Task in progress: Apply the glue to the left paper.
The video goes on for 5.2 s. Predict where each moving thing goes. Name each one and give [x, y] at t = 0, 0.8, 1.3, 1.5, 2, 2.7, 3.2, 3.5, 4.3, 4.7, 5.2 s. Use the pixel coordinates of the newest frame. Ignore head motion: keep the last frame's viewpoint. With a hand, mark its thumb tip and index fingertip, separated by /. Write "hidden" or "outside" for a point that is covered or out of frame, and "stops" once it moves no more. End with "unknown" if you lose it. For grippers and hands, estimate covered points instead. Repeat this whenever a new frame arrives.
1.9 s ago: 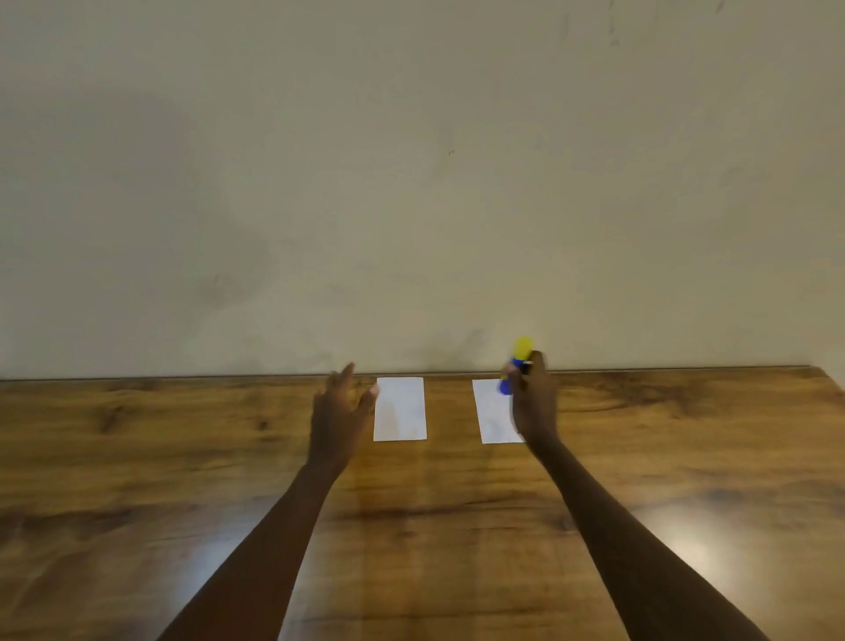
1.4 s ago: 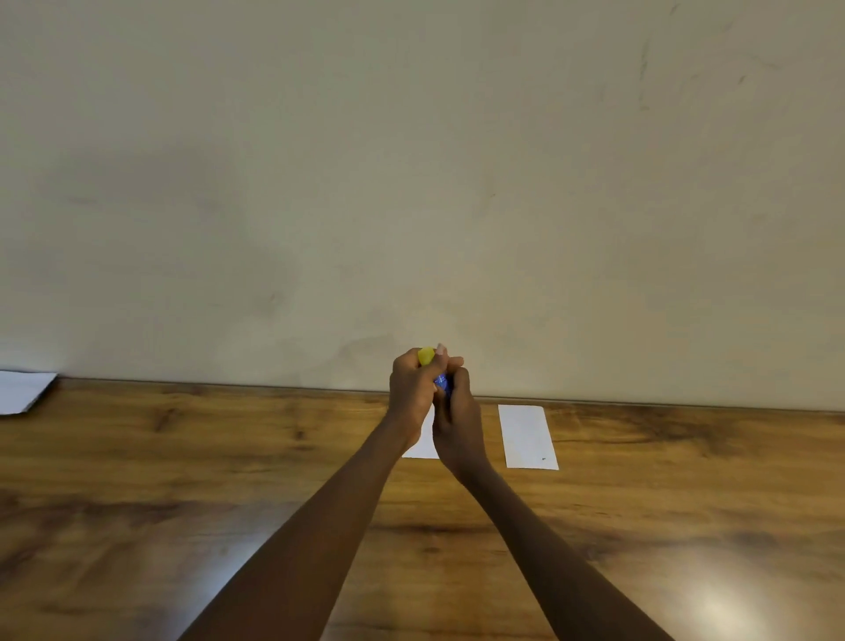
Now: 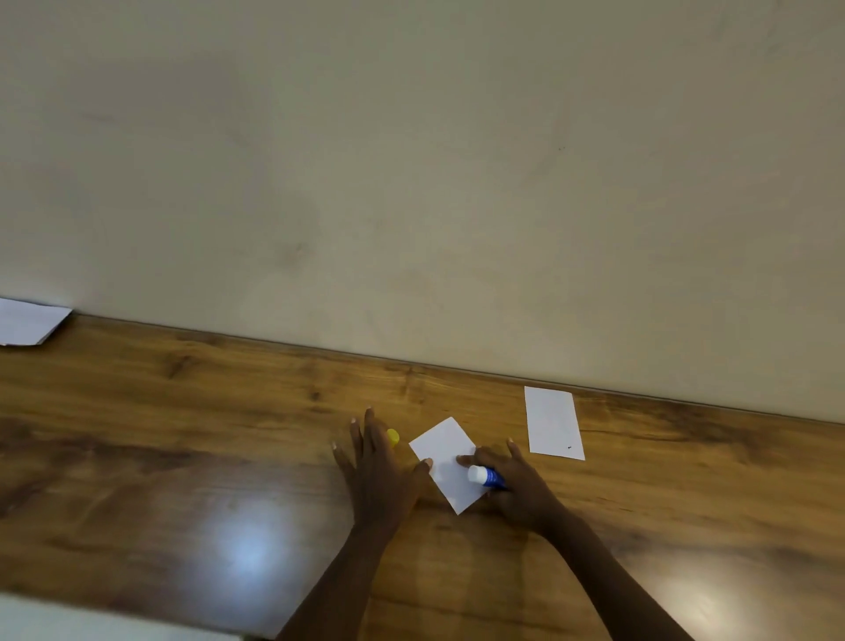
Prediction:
blue glue stick: [488, 477] [428, 442] [422, 417] [427, 419] [428, 415] [431, 420] [429, 422] [432, 428] [437, 431] [470, 429] [464, 429]
yellow glue stick cap: [392, 436] [374, 451] [374, 416] [374, 416] [381, 408] [386, 413] [383, 416] [388, 420] [391, 419] [380, 439] [379, 437]
left hand: [427, 451]/[373, 408] [405, 448]/[383, 426] [412, 409]/[398, 413] [412, 409]/[398, 409] [417, 404]/[404, 402] [421, 410]/[410, 409] [420, 414]/[409, 409] [422, 419]/[410, 412] [432, 422]/[415, 412] [417, 449]/[373, 417] [416, 454]/[374, 430]
right hand: [478, 484]/[459, 453] [411, 448]/[427, 427] [443, 428]/[430, 441] [453, 418]/[433, 438] [432, 434]/[427, 443] [432, 435]/[427, 451] [450, 428]/[435, 449] [449, 430]/[435, 455] [428, 440]/[437, 419] [476, 423]/[477, 423] [465, 416]/[462, 423]

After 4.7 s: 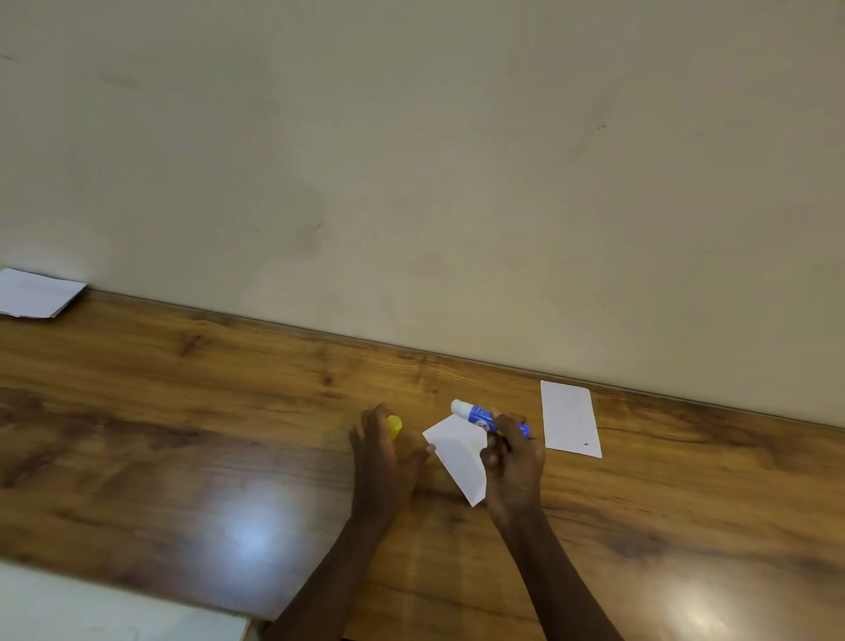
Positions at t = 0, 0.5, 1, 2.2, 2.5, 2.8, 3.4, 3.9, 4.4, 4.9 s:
blue glue stick: [488, 419] [481, 420] [470, 420] [478, 407] [493, 410] [476, 448] [482, 437] [453, 438] [490, 416] [515, 409]
left hand: [431, 438]/[386, 404] [429, 444]/[386, 417] [436, 455]/[391, 413] stops
right hand: [494, 413]/[495, 414] [482, 407]/[479, 414] [460, 417]/[455, 413] [459, 411]/[466, 405] [475, 412]/[483, 393] [452, 471]/[461, 435] [472, 456]/[460, 433] [441, 436]/[441, 440] [473, 413]/[479, 414] [493, 403]/[503, 389]

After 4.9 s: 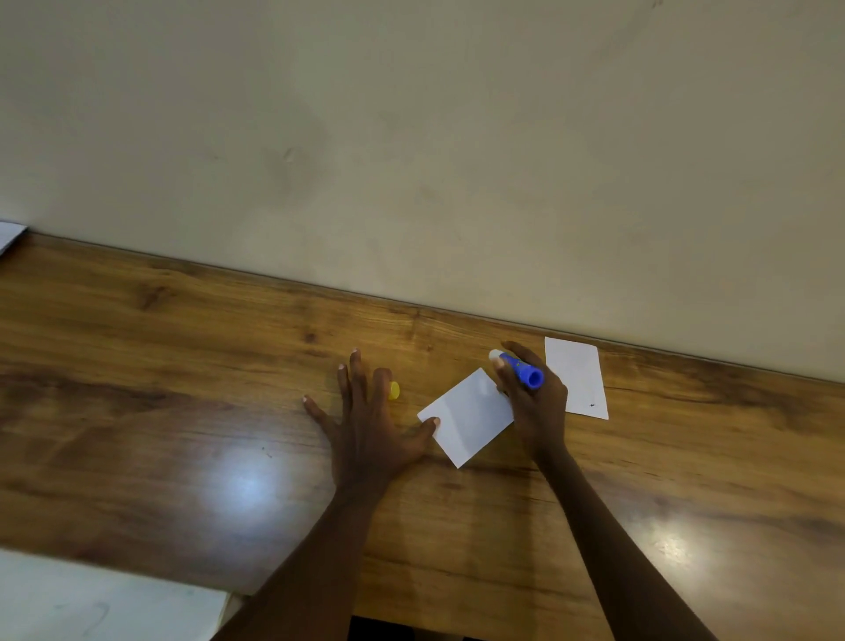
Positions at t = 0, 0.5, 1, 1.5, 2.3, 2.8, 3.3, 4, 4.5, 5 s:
blue glue stick: [518, 369] [468, 411] [469, 402] [461, 397] [478, 384] [500, 399] [469, 410] [445, 398] [480, 381] [513, 368]
right hand: [493, 362]/[504, 347] [449, 431]/[447, 391] [477, 439]/[443, 399] [445, 399]/[449, 396] [461, 382]/[467, 383] [470, 397]/[486, 370] [467, 439]/[447, 399] [434, 395]/[433, 399] [464, 381]/[468, 381] [496, 367]/[506, 354]

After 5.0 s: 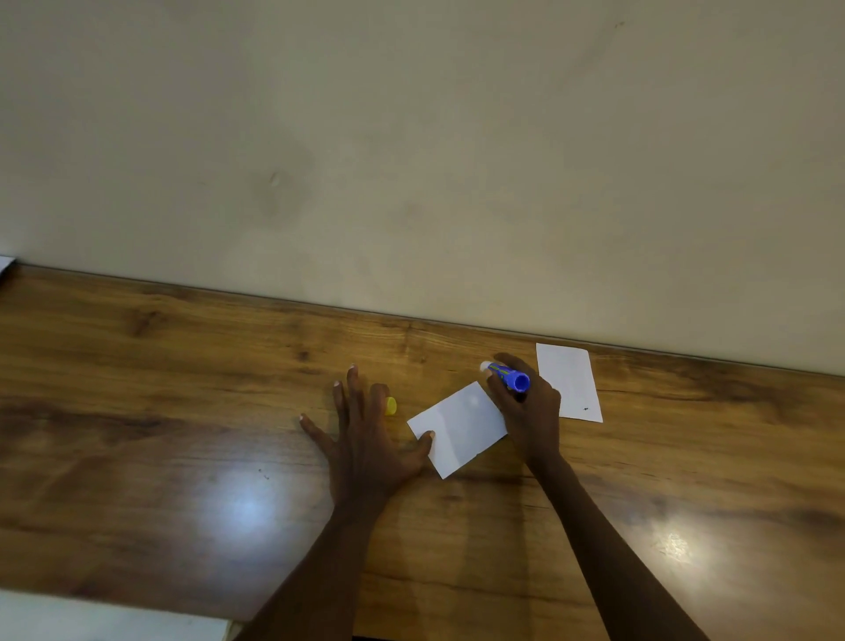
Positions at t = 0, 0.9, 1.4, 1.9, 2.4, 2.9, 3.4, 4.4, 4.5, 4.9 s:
blue glue stick: [506, 375] [456, 396] [468, 397] [481, 392] [434, 410] [477, 382] [515, 385] [516, 416] [523, 414] [542, 422]
right hand: [489, 375]/[498, 362] [446, 426]/[431, 397] [441, 391]/[455, 376] [451, 389]/[471, 368] [423, 409]/[424, 415] [460, 382]/[470, 382] [495, 386]/[501, 369] [488, 433]/[506, 404] [491, 430]/[513, 402] [501, 434]/[530, 407]

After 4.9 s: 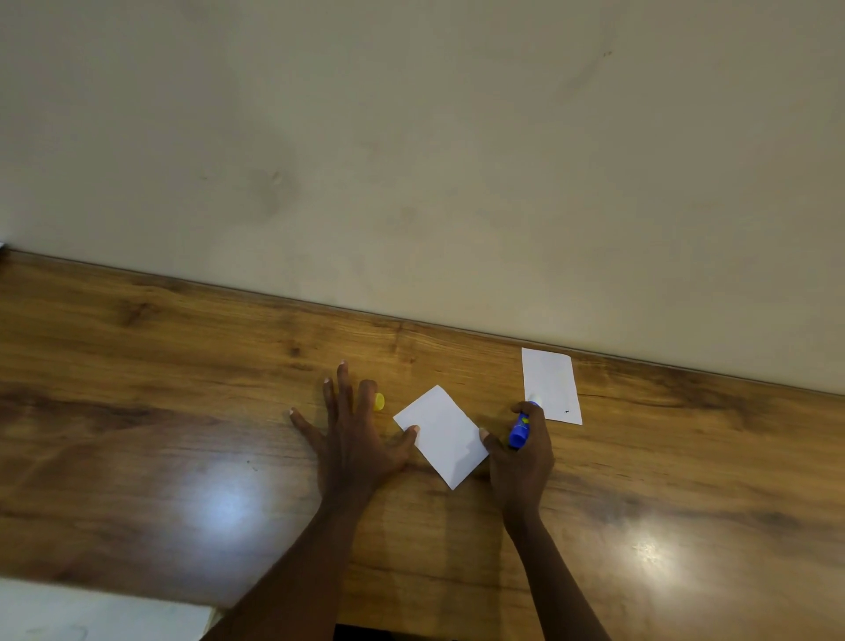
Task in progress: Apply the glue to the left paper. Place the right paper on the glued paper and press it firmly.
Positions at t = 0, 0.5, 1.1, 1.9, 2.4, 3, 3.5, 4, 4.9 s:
blue glue stick: [524, 423] [461, 439] [481, 433] [701, 443] [703, 485] [709, 490] stops
yellow glue stick cap: [378, 400] [375, 402] [360, 401] [571, 425] [631, 477] stops
white paper slip with small dark mark: [551, 386] [551, 386] [551, 386] [551, 386] [551, 386] [551, 386] [550, 384] [541, 382] [456, 390]
left hand: [412, 426]/[372, 384] [413, 427]/[373, 388] [385, 408]/[359, 391] [584, 422]/[571, 377] [648, 483]/[637, 428] [641, 481]/[610, 416] [544, 414]/[534, 376] [544, 425]/[536, 384] [402, 451]/[404, 406]
right hand: [485, 433]/[514, 408] [444, 468]/[443, 426] [444, 461]/[457, 422] [672, 450]/[695, 424] [672, 491]/[687, 474] [741, 515]/[777, 468] [564, 392]/[585, 390] [540, 390]/[563, 391] [454, 399]/[465, 408]

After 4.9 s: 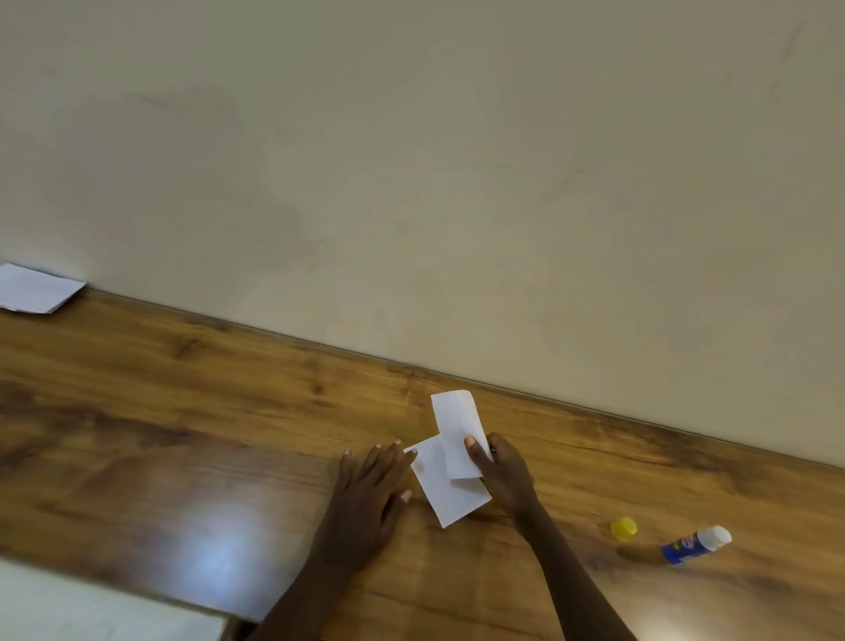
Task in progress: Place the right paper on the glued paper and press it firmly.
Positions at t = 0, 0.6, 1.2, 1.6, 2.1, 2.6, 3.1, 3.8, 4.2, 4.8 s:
plain white paper slip: [446, 482] [436, 486] [428, 500] [428, 500] [428, 500] [428, 500] [428, 500] [428, 500] [428, 500] hidden
white paper slip with small dark mark: [459, 434] [449, 452] [469, 455] [452, 473] [451, 475] [447, 479] [452, 466] [439, 471] [436, 469] [444, 488]
right hand: [458, 440]/[467, 450] [451, 456]/[465, 460] [468, 448]/[479, 446] [451, 470]/[477, 459] [450, 471]/[475, 462] [446, 473]/[469, 462] [454, 471]/[463, 466] [447, 472]/[454, 481] [444, 476]/[456, 477] [452, 488]/[467, 470]

